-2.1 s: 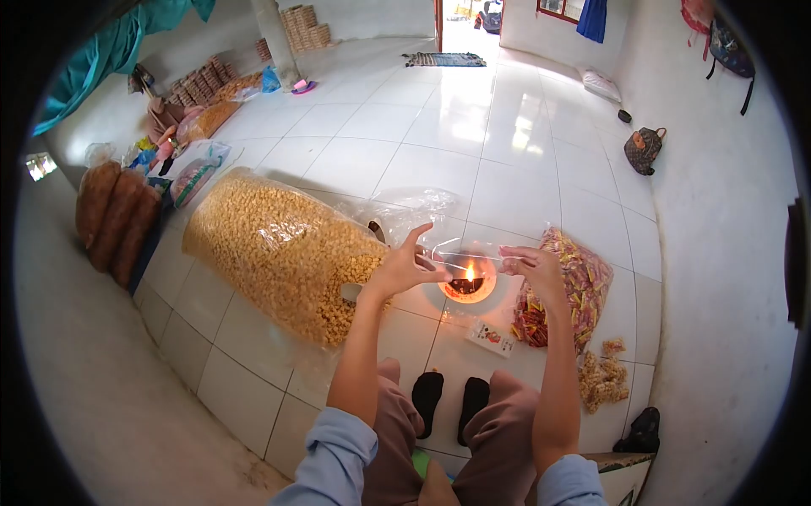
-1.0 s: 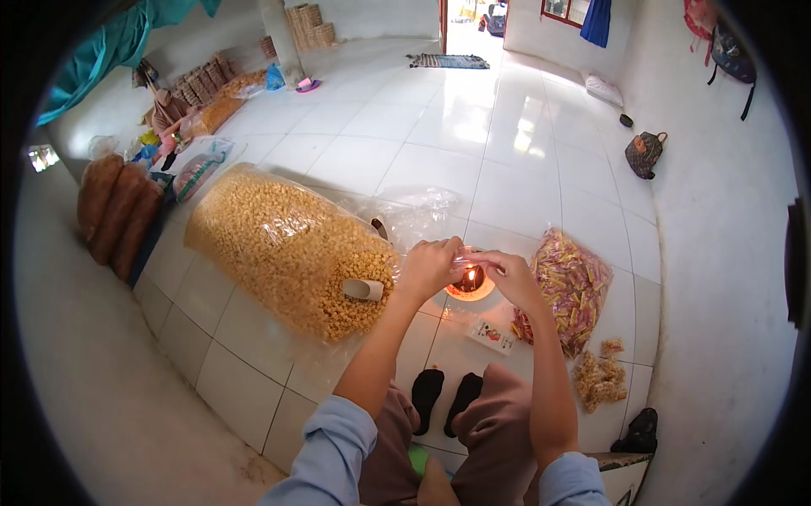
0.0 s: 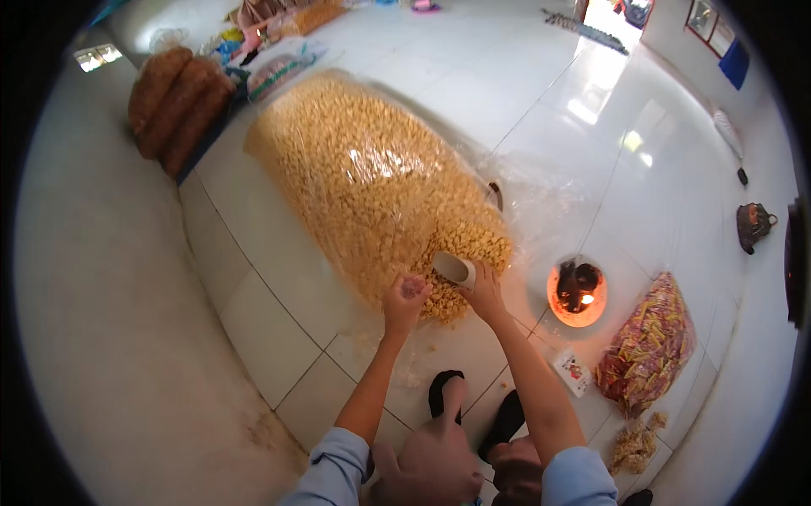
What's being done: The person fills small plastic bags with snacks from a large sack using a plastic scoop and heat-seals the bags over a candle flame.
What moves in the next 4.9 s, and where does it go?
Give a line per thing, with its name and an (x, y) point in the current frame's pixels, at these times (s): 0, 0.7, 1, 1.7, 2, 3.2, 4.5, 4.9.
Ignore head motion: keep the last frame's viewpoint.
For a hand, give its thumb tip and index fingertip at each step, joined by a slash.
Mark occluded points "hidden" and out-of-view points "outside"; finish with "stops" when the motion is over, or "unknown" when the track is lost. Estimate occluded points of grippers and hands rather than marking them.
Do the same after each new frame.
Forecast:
small clear plastic bag: (413, 288) (416, 290) (415, 291) (434, 282) (441, 275) (466, 282) (445, 275) (449, 285)
white plastic scoop: (455, 269) (483, 267) (457, 271) (461, 266) (455, 259) stops
left hand: (430, 284)/(420, 281) (430, 287)/(420, 285) (428, 287)/(417, 284) (452, 286)/(429, 268) (456, 285)/(433, 263) (469, 291)/(461, 271) (456, 278)/(452, 253) (447, 281)/(442, 271)
right hand: (460, 288)/(470, 263) (495, 284)/(495, 255) (457, 287)/(464, 258) (465, 278)/(475, 254) (449, 272)/(454, 267) (461, 286)/(457, 277) (451, 272)/(449, 271) (461, 277)/(457, 276)

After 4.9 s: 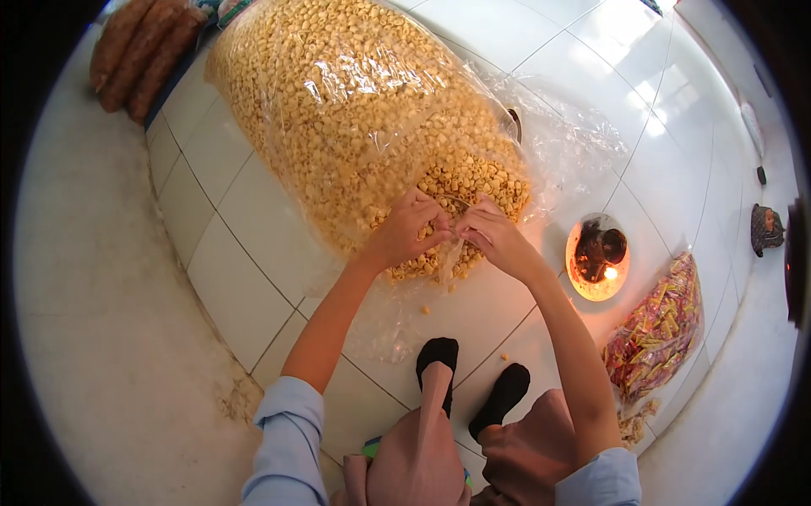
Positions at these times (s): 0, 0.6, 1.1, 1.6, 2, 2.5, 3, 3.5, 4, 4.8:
small clear plastic bag: (451, 247) (451, 238) (439, 234) (437, 234) (445, 231) (452, 231) (450, 231) (438, 233) stops
white plastic scoop: (459, 206) (459, 206) (474, 222) (475, 205) (468, 213) (468, 213) (469, 213) (469, 214) (501, 208) (489, 216)
left hand: (448, 241)/(442, 226) (467, 261)/(464, 221) (458, 253)/(442, 220) (462, 255)/(434, 202) (464, 251)/(435, 202) (462, 250)/(445, 199) (453, 238)/(445, 223) (452, 243)/(437, 213) (451, 242)/(437, 207) (454, 240)/(449, 207)
right hand: (468, 238)/(463, 236) (469, 236)/(469, 233) (477, 228)/(484, 205) (486, 234)/(498, 192) (472, 239)/(487, 203) (468, 226)/(453, 223) (459, 226)/(458, 218) (473, 243)/(489, 204) (528, 236)/(521, 187) (529, 233)/(502, 192)

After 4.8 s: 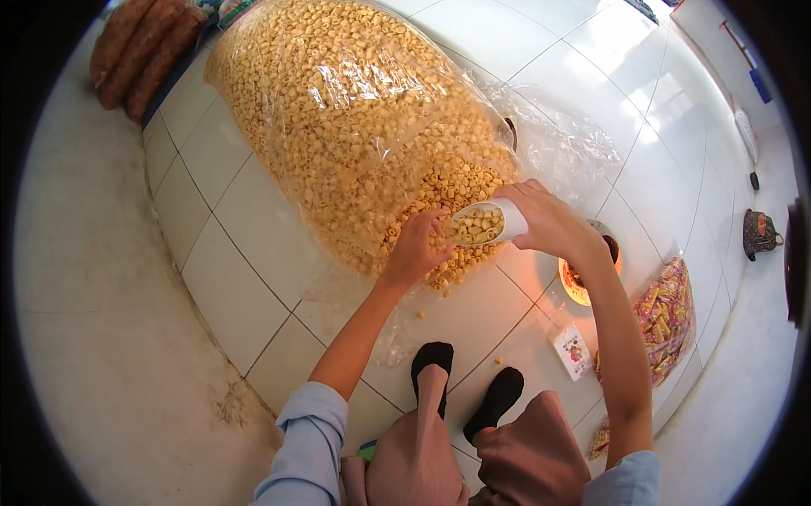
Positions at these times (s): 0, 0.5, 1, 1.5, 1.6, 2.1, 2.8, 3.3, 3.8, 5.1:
small clear plastic bag: (440, 235) (442, 227) (446, 221) (437, 210) (435, 213) (429, 209) (453, 207) (442, 218) (427, 239) (440, 222)
white plastic scoop: (488, 223) (481, 218) (489, 206) (487, 178) (487, 189) (468, 233) (468, 233) (468, 233) (474, 209) (513, 205)
left hand: (451, 246)/(446, 213) (454, 238)/(446, 206) (462, 230)/(446, 199) (461, 222)/(432, 188) (461, 227)/(431, 190) (427, 201)/(426, 186) (468, 222)/(448, 172) (447, 233)/(435, 213) (439, 244)/(428, 229) (442, 227)/(432, 192)
right hand: (524, 239)/(499, 200) (524, 226)/(492, 190) (532, 212)/(501, 167) (522, 201)/(508, 154) (513, 213)/(511, 171) (449, 227)/(454, 196) (472, 190)/(468, 187) (471, 204)/(462, 194) (486, 236)/(494, 199) (545, 230)/(531, 180)

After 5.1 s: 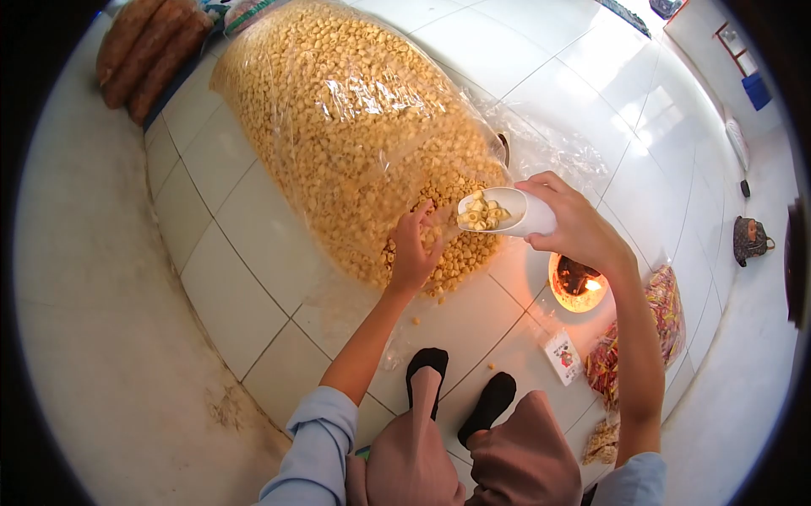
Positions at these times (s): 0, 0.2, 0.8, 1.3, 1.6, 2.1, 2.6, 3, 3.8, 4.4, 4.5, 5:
small clear plastic bag: (437, 230) (437, 230) (439, 225) (422, 224) (416, 226) (432, 223) (430, 218) (422, 216) (461, 208) (451, 215) (452, 219) (466, 225)
white plastic scoop: (504, 211) (502, 211) (496, 204) (461, 235) (466, 224) (500, 195) (499, 194) (461, 223) (465, 243) stops
left hand: (439, 236)/(430, 202) (439, 236)/(429, 202) (445, 237)/(429, 201) (436, 233)/(418, 205) (430, 234)/(414, 210) (437, 232)/(423, 209) (437, 232)/(419, 201) (423, 234)/(410, 201) (465, 210)/(454, 186) (435, 182)/(444, 186) (443, 191)/(449, 193) (460, 196)/(462, 194)
right hand: (534, 236)/(521, 191) (533, 236)/(519, 190) (528, 228)/(509, 180) (469, 256)/(472, 225) (472, 248)/(478, 214) (533, 220)/(525, 167) (530, 221)/(519, 174) (466, 243)/(475, 212) (468, 181)/(472, 191) (457, 198)/(460, 186) (459, 198)/(460, 189) (480, 201)/(478, 197)

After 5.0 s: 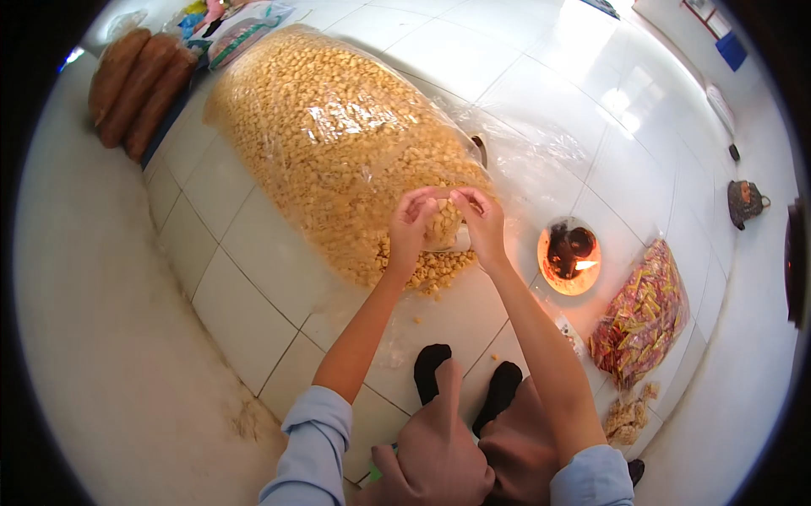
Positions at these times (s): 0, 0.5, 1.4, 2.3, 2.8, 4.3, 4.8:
small clear plastic bag: (442, 220) (646, 313) (605, 343) (635, 359) (639, 354) (679, 346) (742, 344)
red and yellow seasoning sachet: hidden hidden (624, 343) (679, 373) (682, 370) hidden hidden
left hand: (433, 194)/(434, 193) (653, 268)/(651, 270) (609, 356)/(607, 342) (630, 374)/(645, 351) (634, 368)/(652, 344) (694, 332)/(690, 320) (756, 353)/(753, 335)
right hand: (451, 197)/(450, 194) (670, 298)/(673, 292) (624, 344)/(630, 337) (678, 383)/(687, 382) (683, 381)/(694, 376) (678, 371)/(694, 328) (716, 377)/(730, 339)

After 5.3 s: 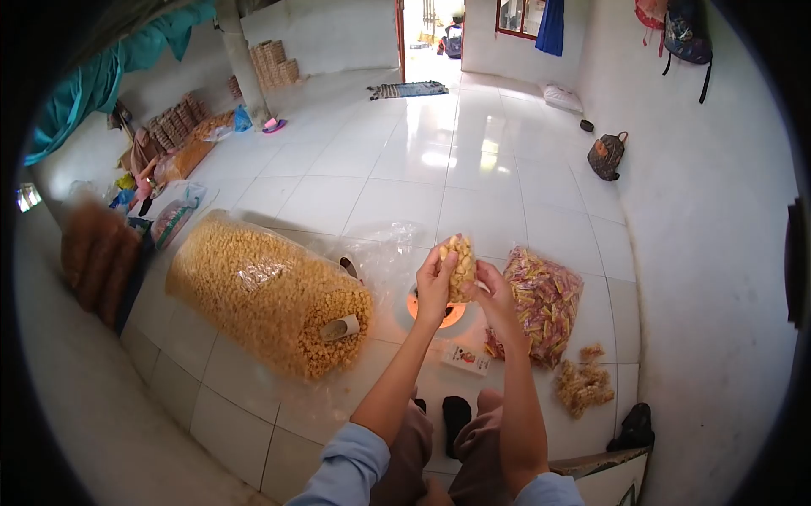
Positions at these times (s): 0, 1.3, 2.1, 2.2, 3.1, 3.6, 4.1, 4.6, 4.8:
small clear plastic bag: (457, 267) (479, 283) (480, 278) (480, 278) (477, 281) (472, 285) (471, 290) (467, 297) (464, 298)
left hand: (454, 252)/(456, 238) (470, 254)/(471, 255) (487, 260)/(474, 243) (486, 260)/(470, 242) (461, 249)/(455, 245) (457, 260)/(457, 254) (456, 267)/(457, 258) (461, 273)/(461, 262) (461, 274)/(461, 265)
right hand: (463, 280)/(468, 262) (497, 257)/(493, 256) (498, 256)/(500, 257) (500, 257)/(503, 258) (504, 256)/(507, 254) (492, 268)/(494, 255) (491, 270)/(491, 264) (482, 273)/(485, 271) (478, 276)/(482, 273)

